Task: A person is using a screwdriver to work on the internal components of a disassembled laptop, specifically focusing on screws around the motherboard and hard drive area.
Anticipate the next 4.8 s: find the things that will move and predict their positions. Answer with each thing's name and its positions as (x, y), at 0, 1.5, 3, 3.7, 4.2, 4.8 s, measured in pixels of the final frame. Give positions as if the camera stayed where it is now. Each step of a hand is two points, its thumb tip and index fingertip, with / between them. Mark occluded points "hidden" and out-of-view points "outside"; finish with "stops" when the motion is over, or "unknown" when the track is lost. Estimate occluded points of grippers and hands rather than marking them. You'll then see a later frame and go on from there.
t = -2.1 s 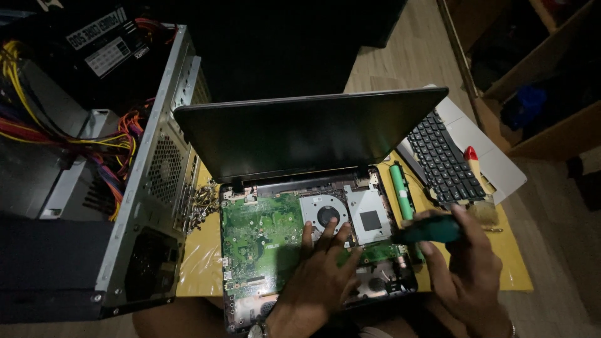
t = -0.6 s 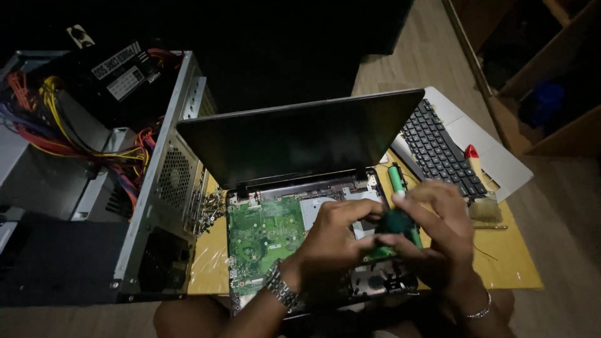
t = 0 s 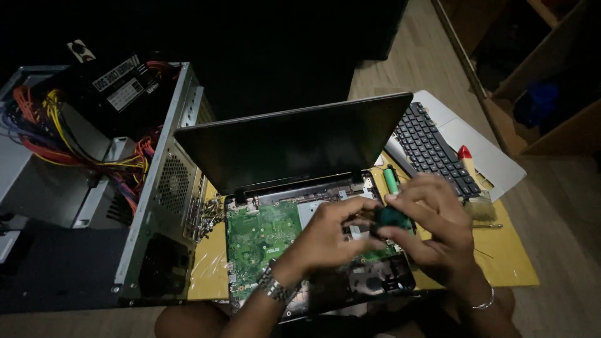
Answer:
green-handled screwdriver: (389, 221) (397, 225) (390, 223) (524, 250) (520, 243) (515, 242)
left hand: (379, 239)/(384, 214) (395, 248)/(395, 224) (385, 251)/(391, 237) (362, 283)/(355, 235) (362, 280)/(356, 231) (384, 269)/(379, 237)
right hand: (385, 230)/(389, 197) (385, 233)/(399, 200) (378, 239)/(389, 205) (554, 250)/(578, 248) (536, 247)/(569, 243) (531, 245)/(566, 242)

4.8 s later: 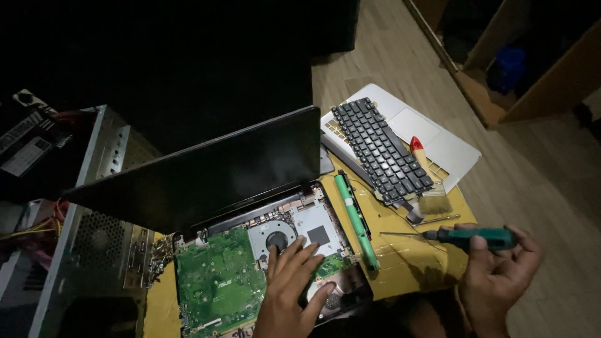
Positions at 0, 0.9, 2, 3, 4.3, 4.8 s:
green-handled screwdriver: (462, 238) (447, 254) (409, 267) (399, 271) (394, 278) (412, 262)
left hand: (333, 289)/(323, 256) (347, 275)/(346, 248) (322, 276)/(320, 268) (330, 291)/(327, 284) (325, 291)/(317, 304) (322, 292)/(328, 276)
right hand: (478, 238)/(509, 231) (478, 251)/(502, 239) (436, 265)/(466, 246) (412, 276)/(450, 234) (404, 289)/(438, 238) (421, 273)/(457, 230)

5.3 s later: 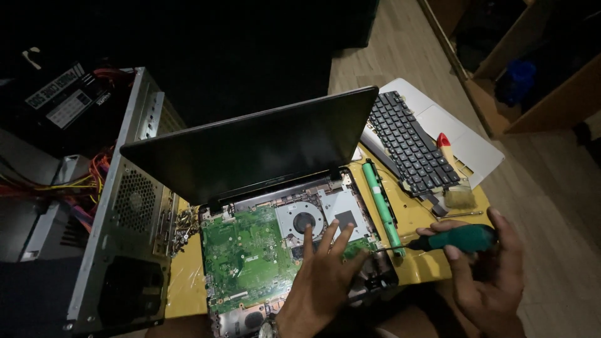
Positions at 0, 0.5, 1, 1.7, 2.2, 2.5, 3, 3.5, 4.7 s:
green-handled screwdriver: (445, 240) (440, 238) (417, 229) (414, 231) (418, 234) (410, 228) (409, 225) (417, 224) (407, 224)
left hand: (350, 274)/(367, 252) (356, 268)/(369, 252) (359, 268)/(367, 247) (376, 258)/(372, 235) (408, 253)/(406, 223) (407, 255)/(401, 225) (404, 247)/(404, 224) stops
right hand: (451, 253)/(488, 211) (442, 252)/(475, 209) (418, 246)/(431, 205) (401, 241)/(413, 208) (404, 243)/(416, 207) (398, 238)/(415, 201) (403, 237)/(416, 201) (400, 234)/(413, 202) (397, 233)/(406, 203)

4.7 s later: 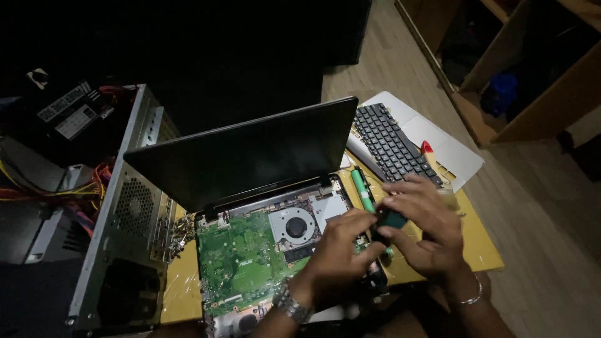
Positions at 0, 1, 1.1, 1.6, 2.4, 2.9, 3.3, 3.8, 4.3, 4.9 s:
green-handled screwdriver: (388, 222) (387, 229) (385, 226) (382, 226) (380, 223) (387, 227) (390, 233) (376, 230) (480, 239) (480, 229)
left hand: (384, 243)/(388, 227) (386, 245)/(388, 238) (384, 245)/(384, 247) (387, 245)/(389, 239) (388, 240)/(383, 219) (385, 243)/(392, 227) (386, 249)/(394, 234) (363, 266)/(377, 214) (351, 307)/(340, 239) (355, 306)/(336, 238)
right hand: (379, 230)/(385, 201) (373, 242)/(382, 214) (377, 240)/(380, 208) (377, 238)/(380, 207) (383, 231)/(389, 206) (389, 234)/(398, 216) (376, 246)/(390, 222) (373, 249)/(388, 215) (486, 240)/(513, 228) (489, 232)/(517, 224)

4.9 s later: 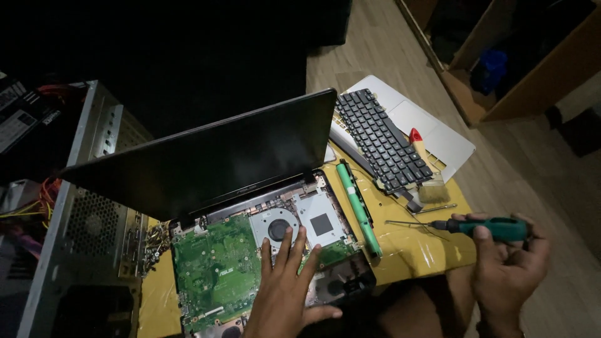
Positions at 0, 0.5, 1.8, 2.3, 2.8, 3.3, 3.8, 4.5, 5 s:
green-handled screwdriver: (471, 227) (449, 242) (440, 256) (428, 253) (395, 247) (385, 245) (384, 241) (229, 269) (196, 280)
left hand: (343, 311)/(320, 244) (349, 264)/(345, 243) (338, 271)/(344, 274) (338, 277)/(337, 262) (314, 285)/(317, 287) (313, 286)/(315, 275) (233, 299)/(221, 280) (194, 324)/(194, 323) (202, 322)/(205, 324)
right hand: (481, 229)/(510, 221) (468, 242)/(488, 221) (453, 262)/(479, 230) (439, 263)/(478, 217) (405, 260)/(432, 214) (394, 258)/(417, 211) (388, 244)/(427, 203) (240, 278)/(239, 227) (207, 287)/(200, 242)

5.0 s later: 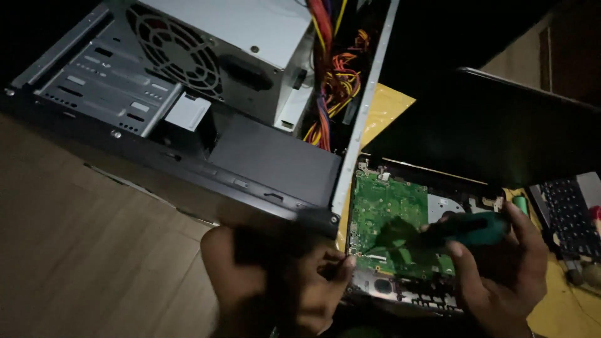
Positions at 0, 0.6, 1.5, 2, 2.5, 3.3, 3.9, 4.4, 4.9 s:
green-handled screwdriver: (451, 233) (444, 230) (479, 244) (546, 271) (571, 270) (461, 247) (453, 248) (449, 251) (431, 247)
left hand: (352, 259)/(347, 261) (352, 258)/(344, 261) (370, 264)/(361, 252) (419, 274)/(418, 268) (413, 277)/(408, 264) (357, 263)/(359, 252) stops
right hand: (453, 244)/(506, 207) (447, 243)/(497, 204) (483, 256)/(560, 221) (560, 288)/(570, 248) (558, 270)/outside (449, 256)/(521, 229) (440, 260)/(502, 233) (437, 265)/(503, 237) (421, 271)/(476, 233)

